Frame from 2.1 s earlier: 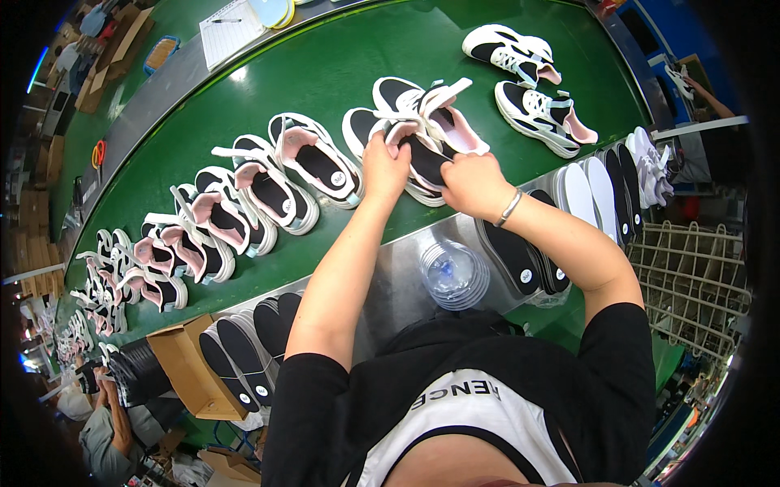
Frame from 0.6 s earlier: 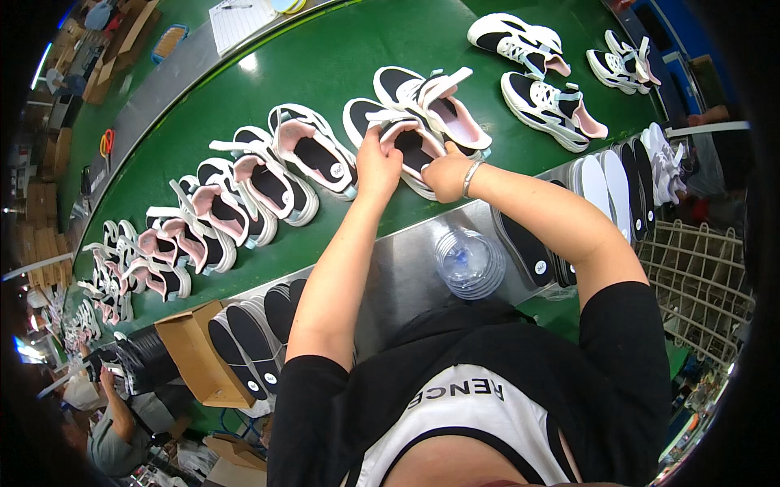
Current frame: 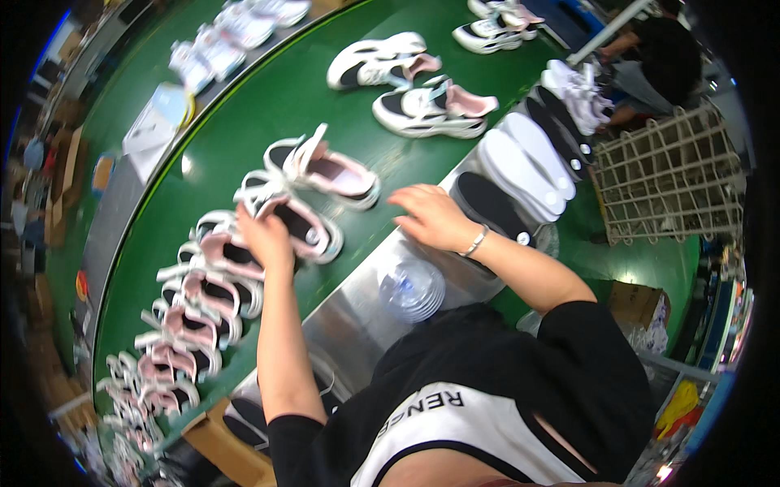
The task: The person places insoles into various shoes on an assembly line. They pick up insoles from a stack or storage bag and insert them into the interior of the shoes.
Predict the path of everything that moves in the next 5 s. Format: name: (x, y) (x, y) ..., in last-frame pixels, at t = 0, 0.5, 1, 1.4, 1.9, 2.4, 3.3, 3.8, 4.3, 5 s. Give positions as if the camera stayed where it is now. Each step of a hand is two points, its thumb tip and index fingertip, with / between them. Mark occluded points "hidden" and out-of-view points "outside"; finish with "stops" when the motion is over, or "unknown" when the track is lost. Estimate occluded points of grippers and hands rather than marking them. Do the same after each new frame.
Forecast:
black and white sneaker with pink lining: (323, 170) (340, 175) (346, 187) (344, 184) (329, 182) (312, 189) (339, 189) (336, 192) (314, 181) (289, 188)
black and white sneaker with pink lining: (433, 111) (433, 111) (433, 111) (433, 111) (433, 111) (433, 111) (433, 111) (433, 111) (433, 111) (413, 121)
black insole: hidden (487, 197) (371, 189) (369, 186) (342, 184) (347, 187) (356, 192) (350, 199) (332, 182) (293, 194)
left hand: (268, 214)/(246, 200) (315, 162)/(302, 154) (329, 164)/(321, 169) (323, 169)/(315, 174) (314, 175)/(313, 177) (311, 180)/(310, 178) (317, 181)/(314, 181) (307, 176)/(319, 179) (296, 155)/(293, 156) (387, 230)/(364, 214)
right hand: (405, 223)/(399, 203) (492, 225)/(506, 208) (377, 195)/(382, 193) (405, 210)/(401, 191) (346, 203)/(344, 200) (321, 198)/(312, 182) (393, 211)/(385, 208) (338, 191)/(327, 179) (391, 219)/(395, 211) (436, 117)/(438, 113)

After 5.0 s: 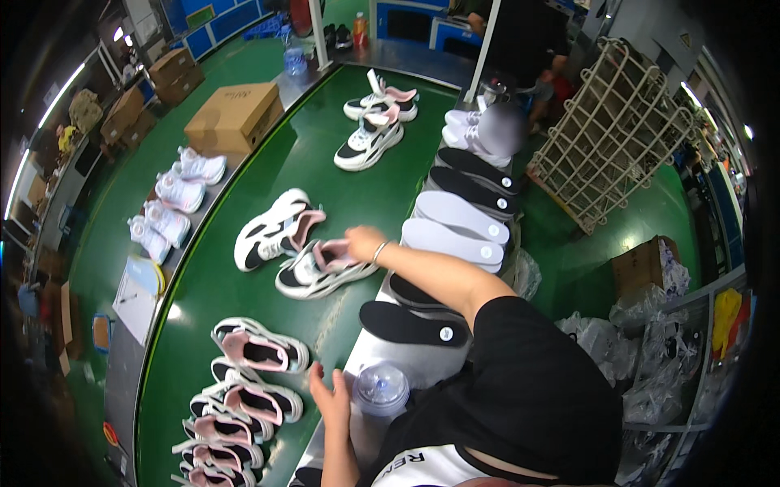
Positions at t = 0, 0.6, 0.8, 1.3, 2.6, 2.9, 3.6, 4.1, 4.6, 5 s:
black and white sneaker with pink lining: (327, 268) (309, 297) (311, 297) (305, 302) (366, 450) (361, 437) (356, 435) (370, 420) stops
black and white sneaker with pink lining: (275, 230) (275, 241) (278, 237) (312, 252) (370, 402) (381, 390) (377, 380) stops
clear plastic bottle: (381, 390) (381, 390) (381, 390) (381, 388) outside outside outside stops
black insole: hidden hidden hidden hidden hidden hidden (412, 334) (411, 322) (374, 411) (380, 418)
left hand: (338, 372)/(316, 363) (347, 327)/(322, 302) (344, 323)/(325, 301) (368, 389)/(350, 374) outside outside (354, 482)/(329, 478) (370, 418)/(329, 414) (351, 405)/(344, 407) (343, 407)/(334, 406)
right hand: (347, 253)/(350, 246) (309, 245)/(316, 217) (313, 239)/(317, 220) (345, 309)/(331, 293) (426, 427)/(416, 411) (422, 426)/(418, 414) (419, 348)/(420, 328) (417, 346)/(425, 331) (393, 420)/(391, 413) (410, 424)/(407, 415)

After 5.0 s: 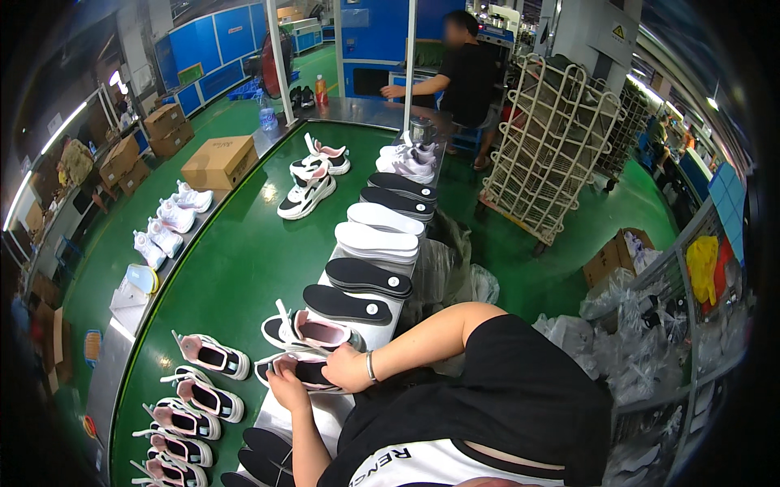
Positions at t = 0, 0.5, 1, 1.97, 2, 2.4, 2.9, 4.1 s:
black and white sneaker with pink lining: (300, 371) (297, 371) (295, 379) (299, 375) (299, 374) (304, 373) (282, 400) (296, 365)
left hand: (284, 367)/(278, 369) (299, 380)/(282, 369) (302, 385)/(290, 371) (284, 362)/(298, 363) (283, 361)/(298, 362) (283, 346)/(296, 353) (269, 403)/(268, 399) (308, 369)/(296, 366)
right hand: (342, 383)/(339, 376) (313, 385)/(317, 381) (313, 389)/(312, 386) (304, 364)/(293, 360) (301, 361)/(291, 358) (294, 348)/(294, 349) (306, 357)/(305, 355) (324, 363)/(323, 360)

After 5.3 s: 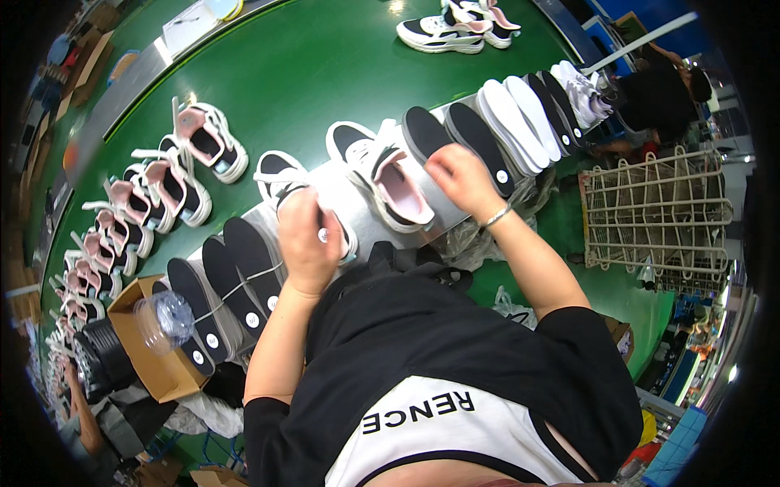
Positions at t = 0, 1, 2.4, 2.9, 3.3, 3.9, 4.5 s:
black and white sneaker with pink lining: (299, 201) (307, 189) (307, 189) (307, 189) (319, 180) (329, 170) (297, 130)
black and white sneaker with pink lining: (380, 175) (387, 180) (381, 172) (394, 177) (380, 167) (372, 165) (350, 136)
black insole: (319, 228) (321, 205) (321, 205) (321, 205) (328, 193) (344, 185) hidden
black insole: (477, 142) (468, 212) (404, 170) (412, 183) (393, 179) (390, 184) (347, 150)
left hand: (331, 214)/(308, 183) (386, 156)/(381, 157) (385, 156)/(373, 160) (388, 155)/(377, 158) (370, 204)/(328, 172) (382, 190)/(352, 157) (333, 150)/(310, 122)
right hand: (433, 173)/(439, 169) (455, 198)/(456, 210) (418, 194)/(410, 188) (440, 221)/(437, 214) (410, 223)/(404, 216) (433, 217)/(421, 203) (413, 170)/(399, 151)

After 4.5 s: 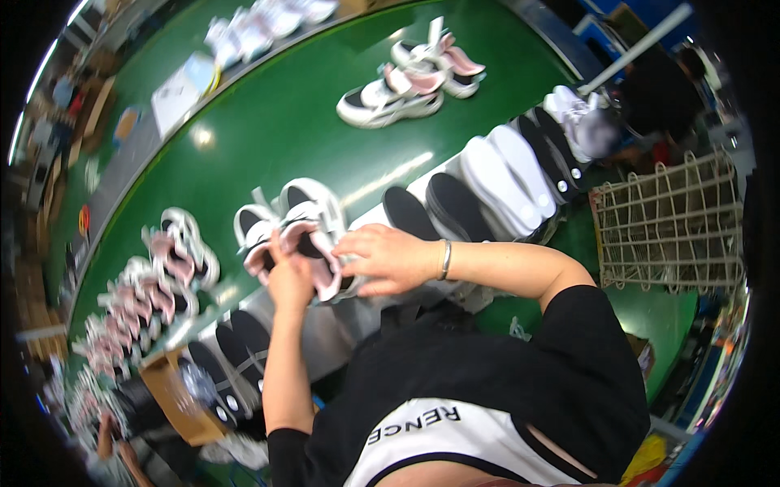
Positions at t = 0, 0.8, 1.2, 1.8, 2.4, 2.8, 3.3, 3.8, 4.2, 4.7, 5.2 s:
black and white sneaker with pink lining: (260, 240) (213, 219) stops
black and white sneaker with pink lining: (312, 236) (255, 193) stops
pair of black and white sneakers: (411, 83) (406, 69) (362, 83) (342, 265) (346, 298) stops
black insole: (312, 250) (266, 197) stops
clear plastic bag of insoles: hidden hidden hidden (404, 468) (404, 468) (404, 468) (398, 463) (402, 444) (405, 436) (403, 434) (402, 442)
stack of gray-backed black insoles: hidden hidden hidden hidden hidden (410, 452) (415, 445) (420, 439) (421, 433) (419, 433) (419, 443)
left hand: (294, 260)/(267, 235) (343, 307)/(309, 292) (349, 288)/(320, 274) (392, 401)/(383, 397) (449, 435)/(450, 430) (420, 449)/(424, 443) (399, 468)/(396, 465) (418, 440)/(421, 433) (420, 438)/(422, 428) (418, 437)/(420, 431) (419, 450)/(415, 443)
right hand: (366, 286)/(351, 267) (430, 99)/(431, 83) (389, 95)/(385, 85) (373, 277)/(373, 253) (424, 437)/(418, 433) (411, 437)/(410, 435) (416, 443)/(414, 444) (396, 437)/(390, 441) (405, 429)/(399, 426) (400, 435)/(388, 425) (398, 441)/(395, 429)

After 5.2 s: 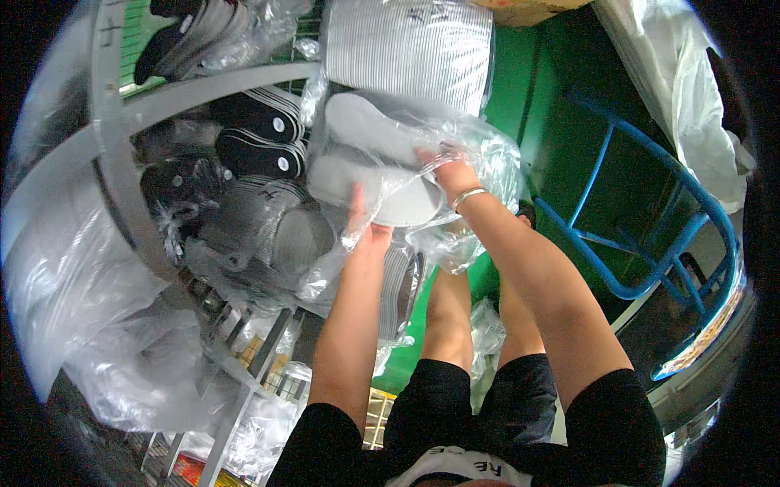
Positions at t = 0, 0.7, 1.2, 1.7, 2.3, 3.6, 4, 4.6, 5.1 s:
stack of gray-backed black insoles: (372, 191) (406, 286) (424, 370) (590, 440) outside (588, 450) (596, 445) (597, 441) (590, 442)
stack of gray-backed black insoles: (384, 129) (405, 190) (495, 432) outside outside (577, 485) stops
left hand: (354, 184)/(372, 176) (371, 273)/(395, 266) (384, 389)/(416, 350) outside/(602, 437) unknown
right hand: (415, 151)/(431, 147) (424, 204)/(421, 189) (471, 470)/(495, 433) outside/(584, 481) outside (543, 476)/(545, 461) (553, 469)/(545, 451) (555, 465)/(556, 443) (551, 467)/(544, 451)

